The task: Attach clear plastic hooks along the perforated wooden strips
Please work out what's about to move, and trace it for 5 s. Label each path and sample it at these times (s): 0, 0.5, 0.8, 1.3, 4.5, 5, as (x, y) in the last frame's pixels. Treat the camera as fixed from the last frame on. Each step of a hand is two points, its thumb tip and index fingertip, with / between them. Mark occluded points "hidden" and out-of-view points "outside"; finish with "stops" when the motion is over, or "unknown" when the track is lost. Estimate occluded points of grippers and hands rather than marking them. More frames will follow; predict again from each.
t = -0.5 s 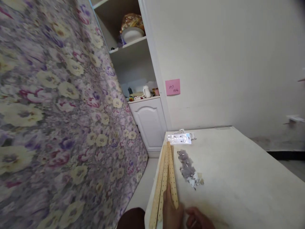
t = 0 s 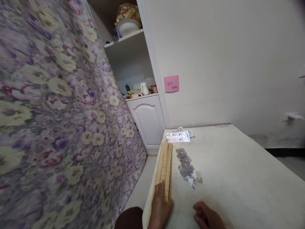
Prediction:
perforated wooden strip: (167, 178) (169, 173) (169, 173) (173, 176) (173, 155) (173, 155)
left hand: (167, 200)/(164, 181) (167, 195)/(164, 179) stops

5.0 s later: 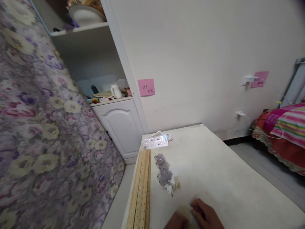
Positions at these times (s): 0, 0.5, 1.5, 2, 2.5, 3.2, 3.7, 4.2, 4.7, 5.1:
perforated wooden strip: (144, 191) (144, 191) (144, 191) (144, 191) (144, 191) (143, 189) (142, 192) (150, 196) outside outside
right hand: (192, 210)/(192, 212) (188, 186)/(186, 201) (189, 154)/(182, 178) (190, 155)/(182, 178) (188, 158)/(181, 180) (181, 208)/(185, 217) (174, 208)/(174, 213) (158, 215)/(158, 193) outside/(202, 228) outside/(210, 226)

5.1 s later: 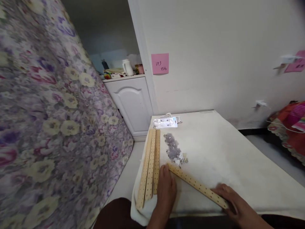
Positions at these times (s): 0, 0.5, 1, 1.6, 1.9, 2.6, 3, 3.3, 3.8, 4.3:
perforated wooden strip: (207, 193) (209, 186) (199, 178) (199, 178) (196, 180) (191, 179) (185, 176) (184, 176) (192, 180) (191, 179)
small plastic hook with white backing: hidden hidden hidden hidden hidden (177, 159) (175, 156) (173, 157) (168, 163) (167, 162)
left hand: (172, 178)/(167, 165) (170, 173)/(166, 162) (166, 166)/(169, 165) (165, 170)/(166, 168) (163, 167)/(165, 167) (163, 167)/(165, 167) (162, 166)/(165, 164) (165, 167)/(169, 166) (160, 168)/(163, 168) (161, 171)/(164, 169)
right hand: (229, 211)/(212, 192) (226, 200)/(212, 185) (197, 169)/(196, 171) (200, 186)/(199, 177) (198, 187)/(198, 184) (183, 160)/(179, 160) (178, 156)/(177, 157) (173, 156)/(174, 154) (170, 161)/(171, 163) (169, 161)/(168, 161)

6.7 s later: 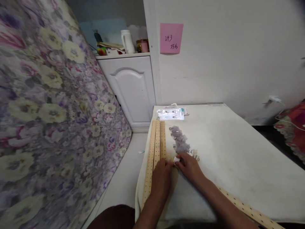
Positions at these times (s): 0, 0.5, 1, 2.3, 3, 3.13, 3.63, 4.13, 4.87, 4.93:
perforated wooden strip: (223, 192) (222, 191) (226, 194) (211, 188) (209, 187) (209, 187) (210, 188) (209, 187) stops
left hand: (171, 162)/(170, 169) (171, 164)/(171, 169) (168, 168)/(172, 165) stops
right hand: (179, 162)/(177, 159) (179, 161)/(177, 159) (181, 161)/(179, 158) (182, 150)/(177, 145) (176, 149)/(176, 152) (177, 145)/(177, 150) (177, 148)/(175, 149) (179, 148)/(174, 149) stops

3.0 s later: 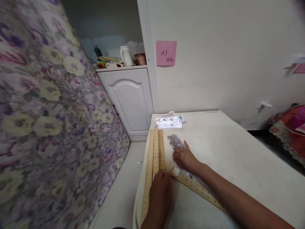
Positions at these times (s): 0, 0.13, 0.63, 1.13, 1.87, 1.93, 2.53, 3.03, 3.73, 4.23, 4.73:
perforated wooden strip: (212, 200) (212, 200) (213, 202) (212, 201) (211, 201) (211, 201) (215, 204) (225, 206) (217, 204) (212, 204) (213, 203)
right hand: (176, 159)/(176, 163) (177, 154)/(177, 160) (177, 158)/(175, 160) (179, 158)/(174, 160) (180, 159)/(174, 159) (181, 159)/(174, 159) (203, 179)/(199, 174) (224, 210)/(220, 203) (214, 206)/(213, 203) (211, 207)/(209, 200) (209, 204)/(209, 197)

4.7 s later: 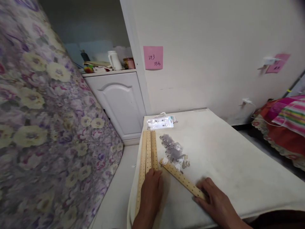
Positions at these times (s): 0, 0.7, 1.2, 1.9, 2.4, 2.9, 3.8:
small plastic hook with white backing: (186, 162) (188, 161) (194, 162) (183, 171) (178, 181) (169, 175) (176, 180)
left hand: (161, 176)/(164, 176) (164, 177)/(168, 175) (165, 177)/(170, 176) (179, 181)/(182, 180) (178, 181)/(181, 189) (169, 175)/(171, 185) (175, 179)/(176, 192)
right hand: (199, 196)/(199, 190) (191, 164)/(190, 164) (196, 160)/(198, 161) (190, 174)/(187, 174) (187, 186)/(180, 185) (185, 174)/(179, 171) (190, 166)/(187, 167)

